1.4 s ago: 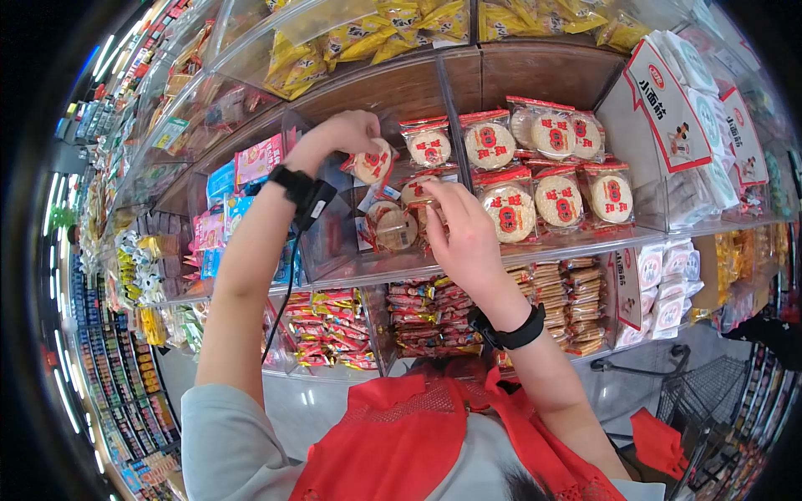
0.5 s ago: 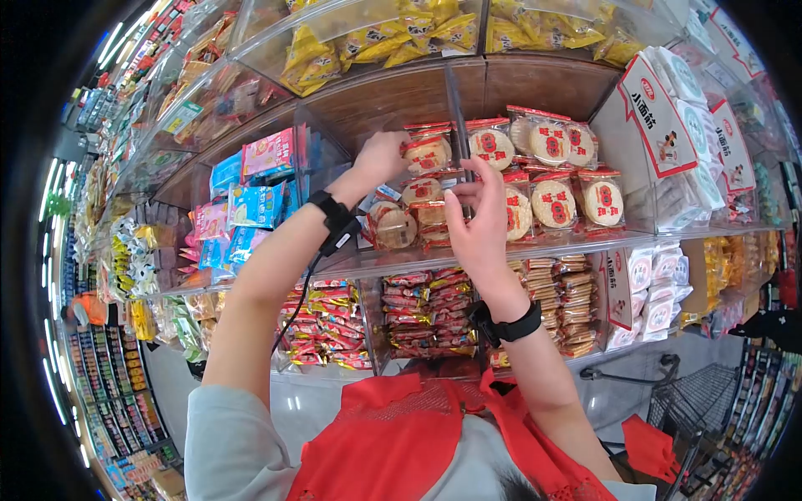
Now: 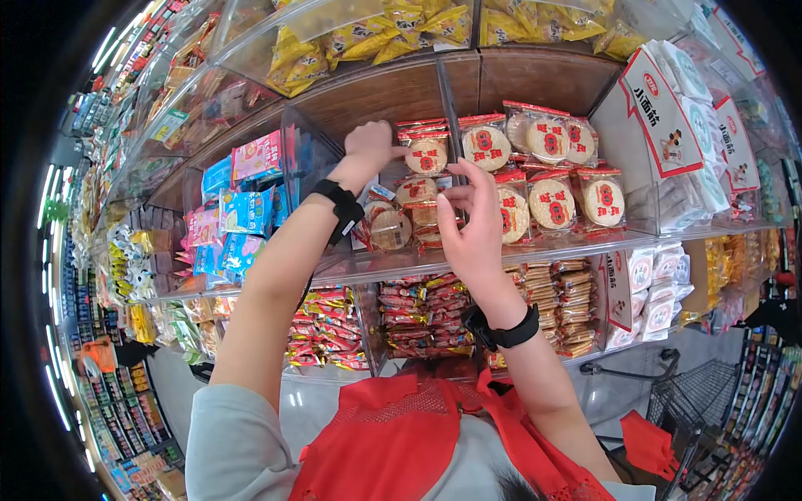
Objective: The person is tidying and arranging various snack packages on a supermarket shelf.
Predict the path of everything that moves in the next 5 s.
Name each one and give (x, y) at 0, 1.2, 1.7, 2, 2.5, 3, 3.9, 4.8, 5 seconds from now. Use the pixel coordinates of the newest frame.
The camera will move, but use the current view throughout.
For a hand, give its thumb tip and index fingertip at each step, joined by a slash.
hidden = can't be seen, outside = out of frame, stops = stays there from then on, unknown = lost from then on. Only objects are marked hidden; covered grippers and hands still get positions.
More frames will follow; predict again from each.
round rice cracker packet with red edges: (417, 193) (417, 193) (430, 194) (435, 195) (410, 172) (428, 185) (422, 189) hidden hidden
round rice cracker packet with red edges: hidden hidden hidden (428, 232) (428, 232) (428, 232) hidden (433, 204) (430, 220)
left hand: (399, 142)/(383, 130) (422, 169)/(423, 143) (442, 227)/(454, 211) (438, 206)/(449, 189) (405, 161)/(410, 148) (425, 175)/(414, 153) (449, 225)/(456, 203) (437, 194)/(444, 177) (438, 214)/(445, 198)

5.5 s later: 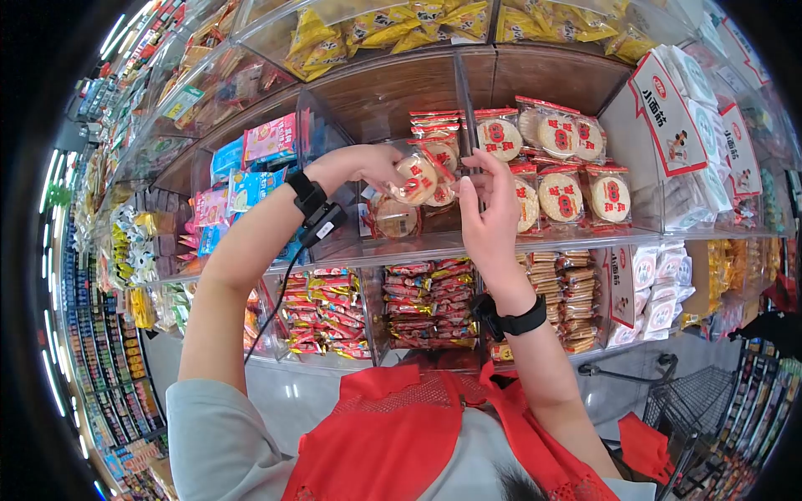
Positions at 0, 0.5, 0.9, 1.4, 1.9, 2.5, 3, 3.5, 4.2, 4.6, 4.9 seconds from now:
round rice cracker packet with red edges: (415, 178) (434, 207) (444, 198) (441, 187) (448, 199) stops
round rice cracker packet with red edges: (397, 218) (397, 218) (397, 218) (397, 218) (397, 218) (403, 172) (439, 181) (424, 189) (432, 151) (431, 146) (442, 148)
left hand: (408, 190)/(409, 181) (431, 197)/(426, 165) (441, 216)/(449, 188) (448, 190)/(458, 156) (445, 163)/(437, 141) (388, 176)/(404, 174) (404, 213)/(447, 219) (417, 178)/(424, 159) (435, 197)/(453, 160) (444, 192)/(389, 144) (445, 188)/(417, 139)
right hand: (463, 184)/(476, 155) (464, 183)/(475, 154) (462, 183)/(473, 156) (463, 184)/(474, 153) (464, 184)/(475, 154) (466, 182)/(479, 152) (450, 191)/(489, 144) (492, 176)/(517, 146) (485, 178)/(506, 149) stops

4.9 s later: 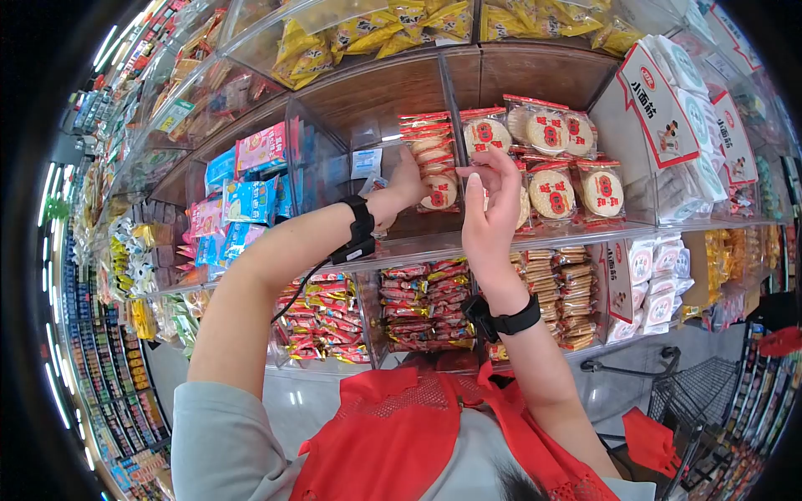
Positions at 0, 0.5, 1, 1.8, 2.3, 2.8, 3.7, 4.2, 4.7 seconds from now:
round rice cracker packet with red edges: hidden (375, 213) (384, 175) (425, 207) (439, 210) stops
round rice cracker packet with red edges: hidden hidden hidden hidden hidden hidden (368, 143) (389, 143) (388, 144)
round rice cracker packet with red edges: (486, 137) (486, 137) (486, 137) (486, 137) (486, 137) (486, 137) (484, 132) (500, 100) (511, 79)
left hand: (436, 190)/(407, 142) (383, 205)/(388, 188) (367, 178)/(372, 153) (416, 196)/(419, 185) (421, 200)/(429, 183) (442, 176)/(432, 162) (357, 133)/(365, 125) (372, 132)/(370, 129) (371, 129)/(372, 125)
right hand: (470, 178)/(489, 149) (471, 177)/(487, 151) (466, 178)/(482, 152) (470, 177)/(483, 151) (471, 179)/(485, 153) (496, 202)/(528, 188) (485, 150)/(507, 142) (512, 90)/(525, 84) (540, 68)/(556, 64)

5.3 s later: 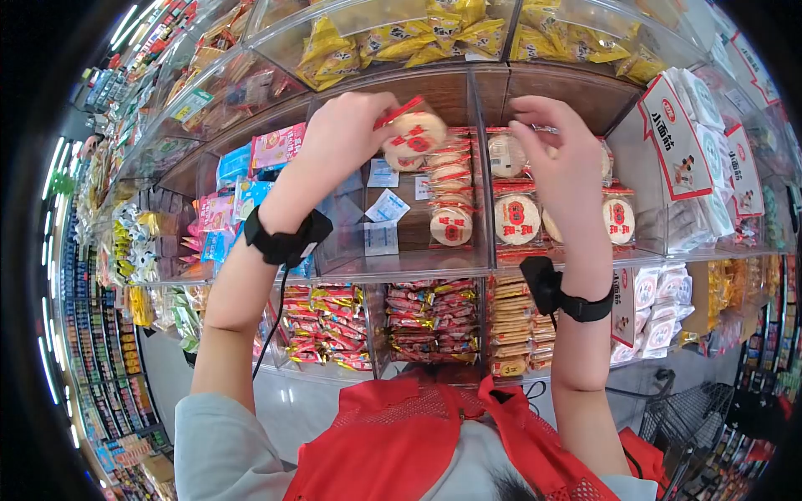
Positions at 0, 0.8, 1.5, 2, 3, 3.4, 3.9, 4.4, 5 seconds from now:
round rice cracker packet with red edges: (415, 132) (403, 167) hidden hidden hidden hidden hidden hidden hidden
round rice cracker packet with red edges: (516, 218) (514, 216) (528, 169) (413, 155) (410, 178) hidden hidden hidden hidden
round rice cracker packet with red edges: (569, 219) (569, 219) (569, 219) (569, 219) (574, 204) (491, 185) (398, 191) (409, 197) (413, 199)
round rice cracker packet with red edges: (569, 157) (569, 157) (569, 157) (569, 157) (569, 157) (569, 157) (569, 157) (569, 157) (564, 119)
left hand: (394, 128)/(394, 109) (395, 148)/(393, 144) (495, 180)/(516, 140) (392, 154)/(390, 132) (415, 135)/(404, 123) (465, 191)/(459, 166) (386, 185)/(384, 185) (402, 188)/(383, 180) (427, 131)/(415, 114)
right hand: (511, 130)/(514, 109) (522, 223)/(543, 202) (539, 178)/(548, 148) (573, 178)/(587, 154) (588, 198)/(605, 184) (517, 197)/(533, 156) (544, 210)/(556, 183) (574, 167)/(596, 142) (567, 118)/(590, 90)

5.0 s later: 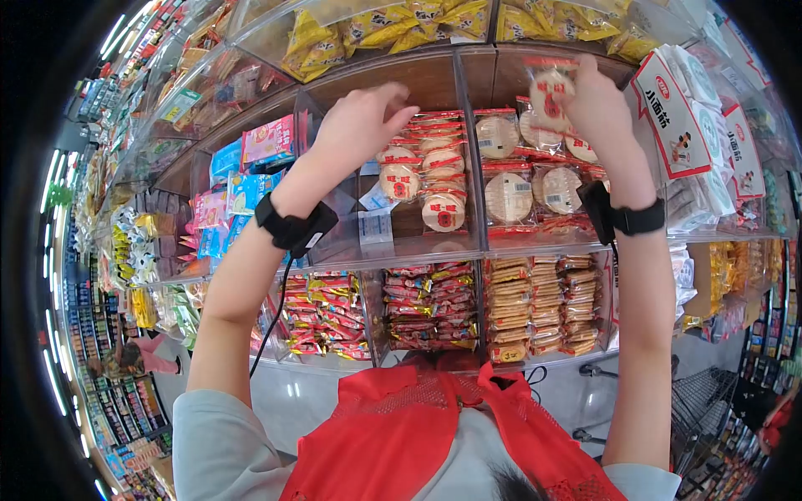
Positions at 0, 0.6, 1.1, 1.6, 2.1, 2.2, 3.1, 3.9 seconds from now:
round rice cracker packet with red edges: (553, 96) (371, 177) (405, 194) (412, 206) (412, 206) (412, 206) hidden hidden
round rice cracker packet with red edges: hidden hidden (608, 200) (599, 177) (470, 189) (448, 174) (405, 201) (410, 210)
round rice cracker packet with red edges: (581, 144) (581, 144) (581, 144) (581, 144) (581, 144) (581, 144) (589, 133) (531, 123)
left hand: (412, 115)/(400, 98) (360, 167)/(358, 149) (395, 186)/(404, 169) (423, 141)/(414, 132) (460, 196)/(482, 141) (438, 190)/(445, 143) (384, 193)/(386, 188) (477, 135)/(501, 85)
right hand: (556, 96)/(579, 67) (582, 147)/(595, 112) (601, 203)/(633, 187) (612, 173)/(627, 159) (487, 189)/(500, 145) (490, 185)/(507, 136) (548, 150)/(533, 107) (554, 123)/(558, 93)

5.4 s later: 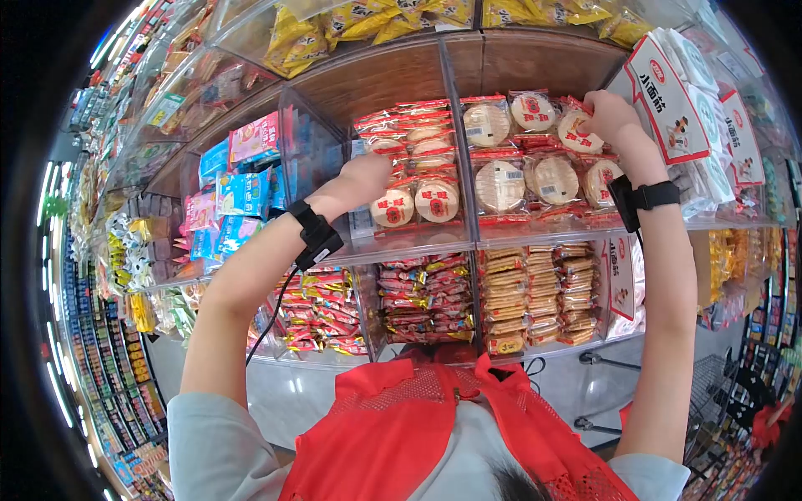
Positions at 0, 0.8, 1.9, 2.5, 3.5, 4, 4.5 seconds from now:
round rice cracker packet with red edges: (580, 130) (370, 110) (350, 143) hidden hidden (350, 143) (350, 143)
round rice cracker packet with red edges: (603, 183) (603, 183) (592, 178) (597, 138) (344, 175) hidden hidden
left hand: (378, 192)/(378, 183) (359, 101)/(367, 79) (339, 126)/(329, 127) (427, 123)/(429, 91) (358, 164)/(348, 146) (512, 184)/(522, 169) (489, 165)/(512, 162)
right hand: (582, 129)/(589, 109) (502, 151)/(512, 114) (580, 145)/(601, 120) (599, 156)/(612, 144) (553, 213)/(571, 174) (566, 191)/(580, 171) (565, 181)/(577, 163)

